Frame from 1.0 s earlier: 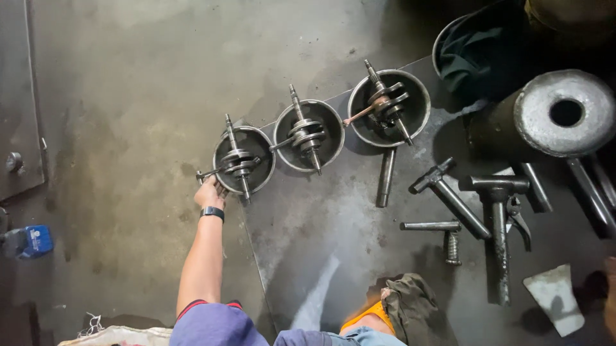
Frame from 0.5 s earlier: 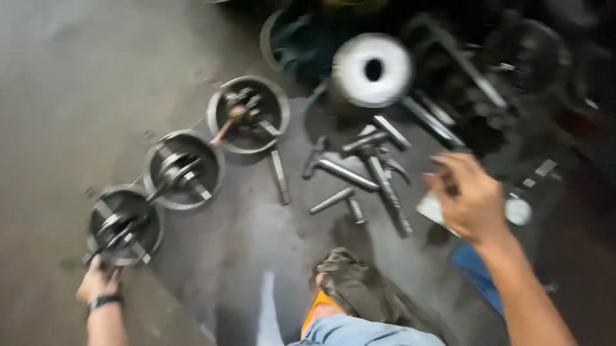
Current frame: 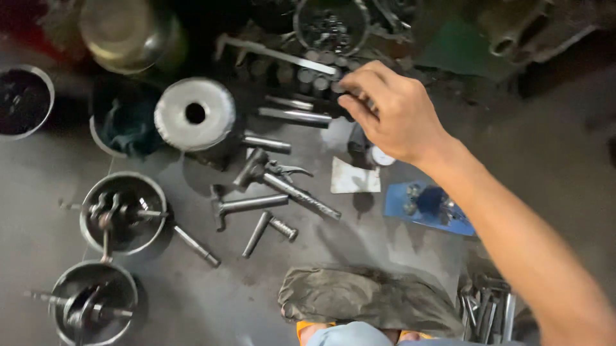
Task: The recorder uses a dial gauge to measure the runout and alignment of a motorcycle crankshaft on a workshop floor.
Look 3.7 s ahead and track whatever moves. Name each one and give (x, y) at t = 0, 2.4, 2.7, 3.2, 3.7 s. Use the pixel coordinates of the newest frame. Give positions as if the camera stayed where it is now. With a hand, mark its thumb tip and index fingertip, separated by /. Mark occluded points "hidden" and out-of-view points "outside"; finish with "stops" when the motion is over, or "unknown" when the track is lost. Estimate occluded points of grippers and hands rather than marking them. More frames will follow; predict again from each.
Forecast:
white paper piece: (355, 177) (355, 177) (359, 181) (364, 176) (393, 247)
dial gauge on magnetic stand: (382, 155) (409, 122) (430, 115) stops
left hand: (138, 321)/(121, 311) (372, 128)/(368, 129) (360, 181)/(364, 156) (379, 185)/(365, 153) (402, 237)/(381, 220)

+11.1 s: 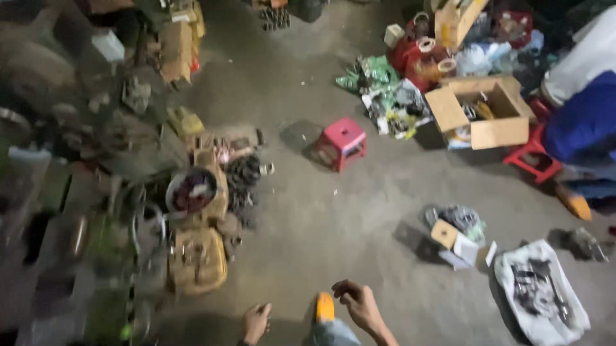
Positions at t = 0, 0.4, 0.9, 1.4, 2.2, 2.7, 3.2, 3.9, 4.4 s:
left hand: (270, 305)/(269, 311) (242, 166)/(240, 170) (299, 8)/(299, 14) outside outside outside outside outside outside
right hand: (347, 295)/(336, 289) (301, 125)/(293, 122) (317, 40)/(314, 37) outside outside outside unknown

